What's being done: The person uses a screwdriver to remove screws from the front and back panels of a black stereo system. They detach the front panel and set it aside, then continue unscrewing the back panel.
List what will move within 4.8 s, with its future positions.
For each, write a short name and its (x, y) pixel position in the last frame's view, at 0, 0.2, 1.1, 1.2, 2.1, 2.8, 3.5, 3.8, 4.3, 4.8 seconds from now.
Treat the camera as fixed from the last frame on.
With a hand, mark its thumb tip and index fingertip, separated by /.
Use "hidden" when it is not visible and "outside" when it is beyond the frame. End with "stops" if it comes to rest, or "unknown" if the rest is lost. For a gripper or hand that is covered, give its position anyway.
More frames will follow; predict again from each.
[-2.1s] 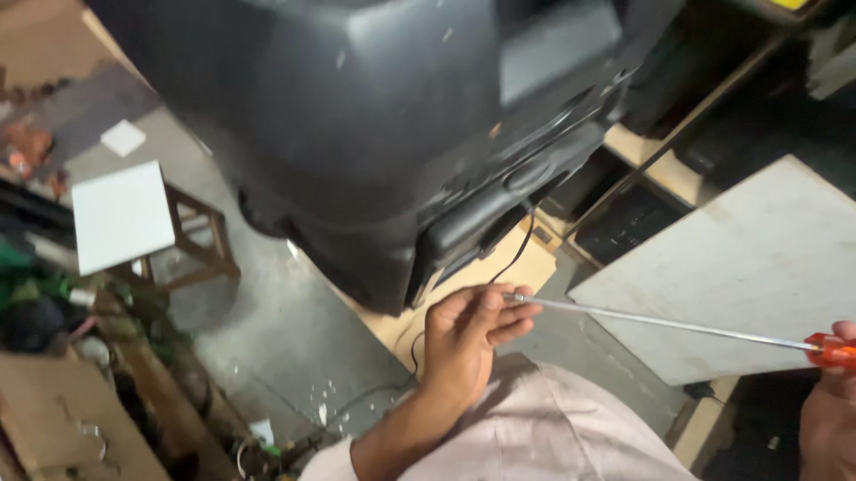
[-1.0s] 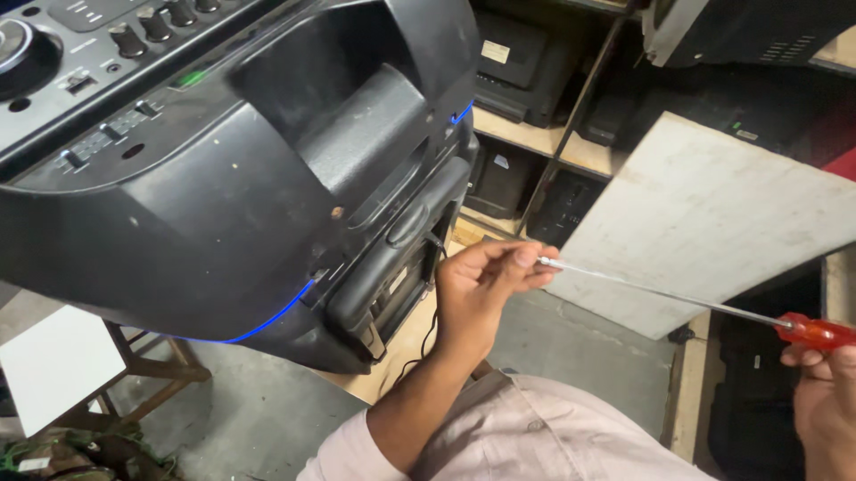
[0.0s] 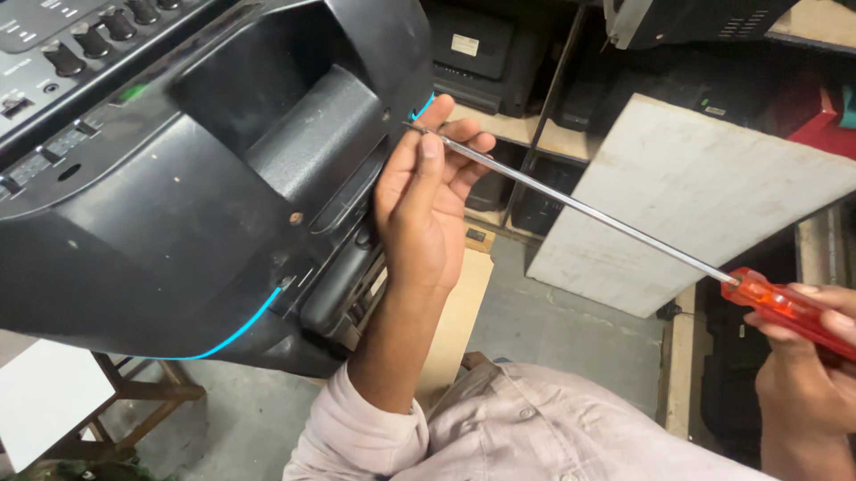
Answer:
long red-handled screwdriver: (662, 247) (652, 244) (670, 234) (658, 242) (654, 235) (627, 221) (624, 219) (624, 213) (609, 211) (598, 210)
left hand: (427, 139)/(447, 101) (432, 140)/(434, 93) (529, 184)/(550, 144) (544, 193)/(563, 166) (551, 197)/(569, 161) (519, 171)/(547, 160) (510, 167)/(538, 161) (499, 161)/(529, 157) (496, 158)/(526, 159) (491, 157)/(523, 159)
right hand: (779, 327)/(823, 322) (766, 318)/(814, 320) (826, 312)/(836, 303) (829, 319)/(835, 310) (797, 323)/(799, 307) (799, 278)/(703, 288) (782, 300)/(749, 268) (776, 302)/(766, 264) (782, 293)/(711, 283) (765, 289)/(729, 254)

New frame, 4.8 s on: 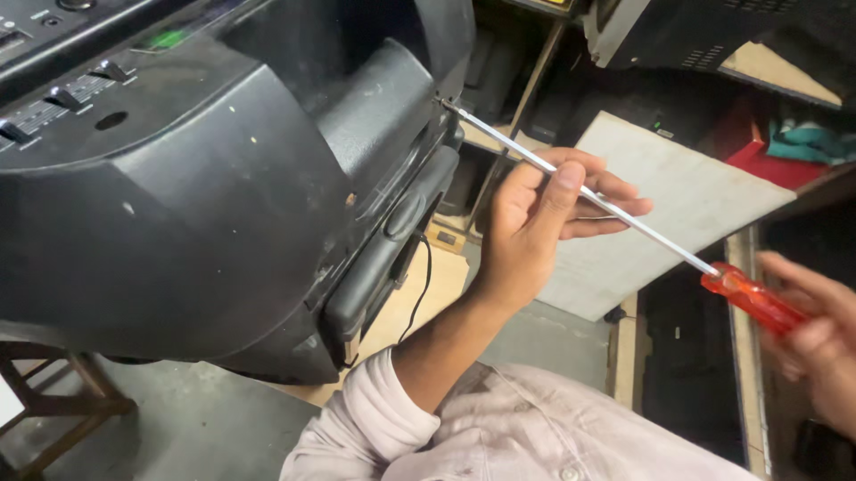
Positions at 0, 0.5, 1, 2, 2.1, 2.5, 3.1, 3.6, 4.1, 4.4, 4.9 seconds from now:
left hand: (564, 171)/(591, 175) (564, 163)/(591, 171) (556, 159)/(586, 173) (555, 163)/(579, 170) (553, 164)/(578, 169) (547, 162)/(572, 166) (540, 158)/(572, 160) (534, 153)/(566, 157) (529, 148)/(564, 161) (531, 150)/(564, 162) (529, 146)/(571, 155)
right hand: (793, 311)/(749, 275) (775, 318)/(749, 282) (761, 309)/(739, 270) (749, 292)/(738, 301) (745, 294)/(706, 307) (745, 324)/(745, 277) (755, 336)/(728, 288) (737, 294)/(733, 308) (744, 308)/(722, 280) (773, 300)/(711, 284) (776, 300)/(720, 311)

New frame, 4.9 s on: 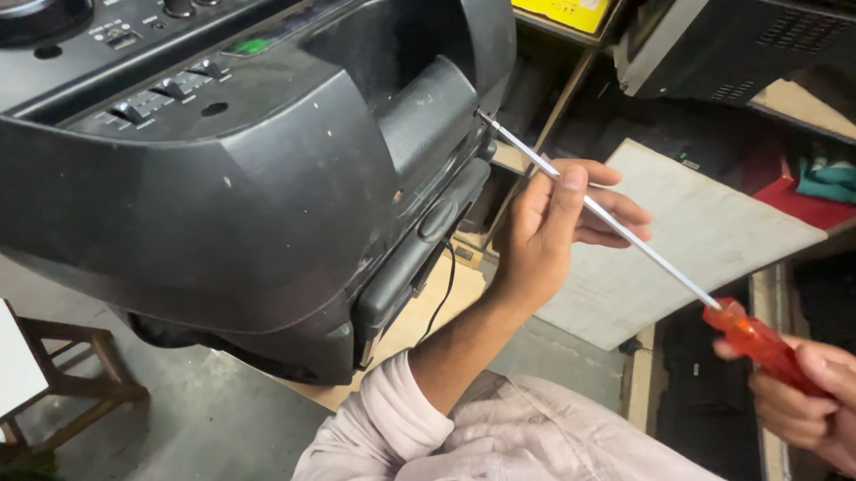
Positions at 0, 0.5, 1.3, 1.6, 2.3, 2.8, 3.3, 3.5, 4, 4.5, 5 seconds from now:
long red-handled screwdriver: (662, 263) (664, 257) (689, 248) (687, 238) (669, 260) (669, 252) (650, 254) (621, 257) (553, 342) (495, 314) (475, 319)
left hand: (571, 169)/(612, 180) (576, 166)/(610, 185) (589, 166)/(613, 182) (587, 165)/(615, 181) (577, 168)/(605, 187) (562, 171)/(604, 177) (556, 166)/(593, 174) (556, 172)/(586, 192) (533, 336)/(541, 330) (476, 312)/(477, 312) (446, 310)/(418, 300)
right hand: (812, 342)/(751, 349) (812, 331)/(731, 320) (819, 319)/(776, 310) (810, 329)/(762, 318) (800, 339)/(733, 324) (799, 322)/(724, 308) (757, 355)/(737, 299) (735, 367)/(696, 313) (569, 352)/(562, 342) (515, 320)/(518, 320) (502, 337)/(489, 330)

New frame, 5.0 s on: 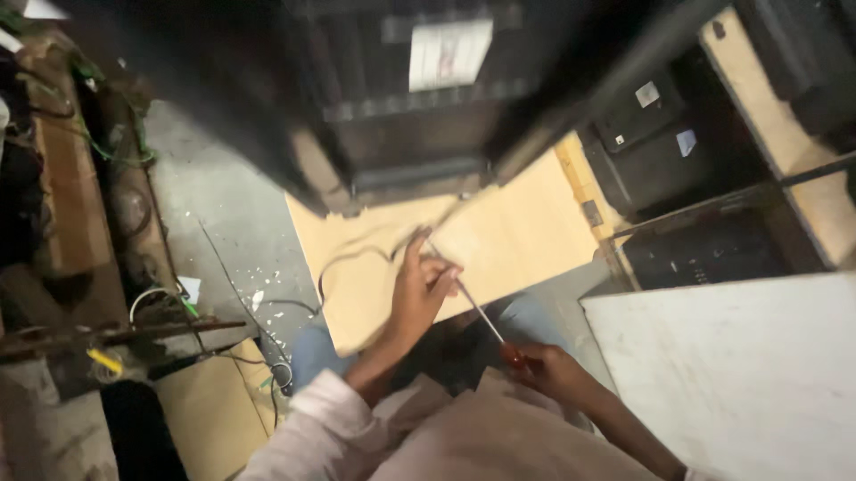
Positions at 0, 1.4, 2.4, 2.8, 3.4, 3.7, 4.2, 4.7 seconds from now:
long red-handled screwdriver: (481, 314) (469, 321) (476, 327) (475, 321) (477, 330) (477, 329) (477, 335) (501, 316)
left hand: (455, 268)/(435, 226) (441, 190)/(449, 172) (458, 183)/(466, 174) (456, 184)/(465, 171) (457, 178)/(459, 171) (461, 196)/(466, 189) (478, 305)/(487, 284) (496, 293)/(510, 272)
right hand: (493, 369)/(487, 343) (474, 427)/(482, 352) (497, 401)/(466, 383) (496, 397)/(466, 377) (507, 408)/(460, 383) (501, 429)/(463, 394) (499, 447)/(458, 402) (530, 388)/(484, 368)

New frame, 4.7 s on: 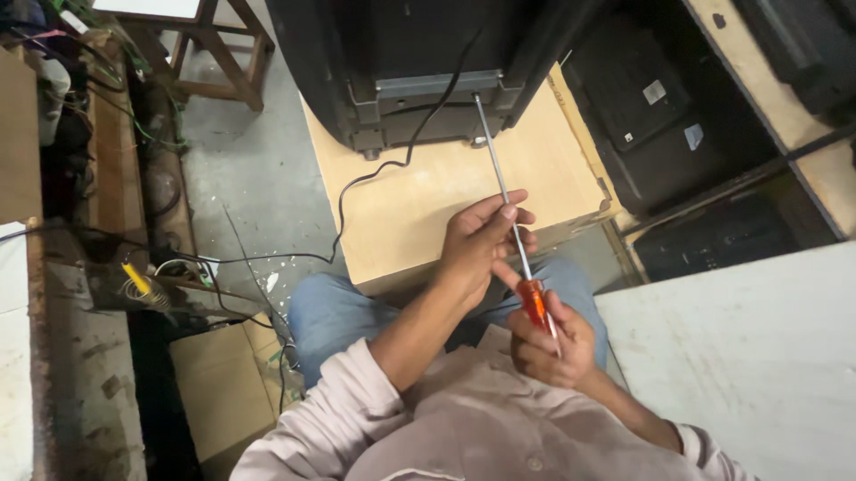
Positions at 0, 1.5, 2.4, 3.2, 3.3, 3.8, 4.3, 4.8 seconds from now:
long red-handled screwdriver: (515, 230) (484, 251) (483, 250) stops
left hand: (510, 208)/(524, 196) (483, 208)/(494, 191) (479, 197)/(494, 181) (481, 186)/(495, 172) (481, 184)/(494, 170) (483, 185)/(495, 169) (483, 182)/(496, 166) (495, 209)/(498, 205)
right hand: (541, 293)/(497, 276) (494, 337)/(473, 301) (499, 339)/(471, 304) (492, 343)/(466, 311) (485, 335)/(471, 311) (484, 334)/(465, 315) (487, 340)/(478, 305) (511, 331)/(477, 315)

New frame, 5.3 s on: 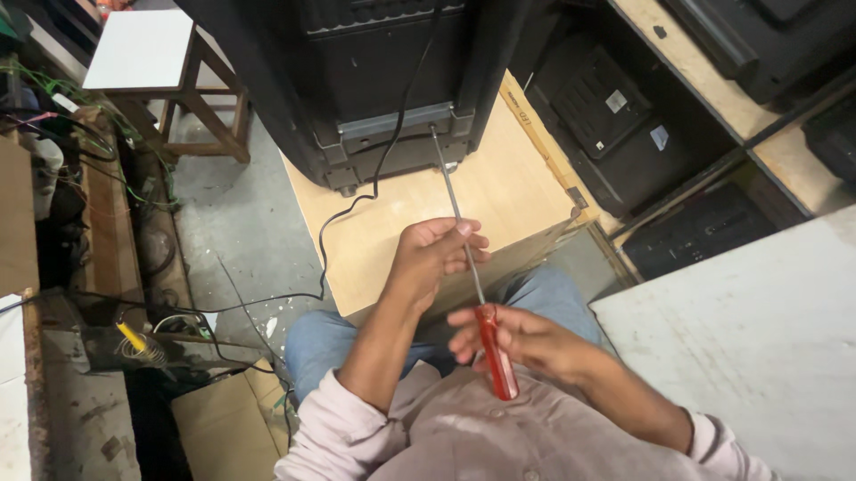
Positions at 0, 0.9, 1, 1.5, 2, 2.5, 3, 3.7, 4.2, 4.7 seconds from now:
long red-handled screwdriver: (472, 265) (476, 272) (473, 272) (492, 281) (489, 309) (427, 275) (408, 274) (407, 270) stops
left hand: (465, 225)/(477, 228) (457, 211)/(462, 189) (448, 199)/(454, 173) (440, 122)/(455, 131) (388, 153)/(406, 148) (375, 139)/(390, 131) (378, 139)/(390, 136) stops
right hand: (501, 340)/(466, 324) (477, 285)/(457, 285) (484, 283)/(461, 284) (490, 305)/(496, 298) (516, 349)/(486, 333) (441, 324)/(423, 297) (422, 328)/(406, 296) (425, 328)/(405, 299) stops

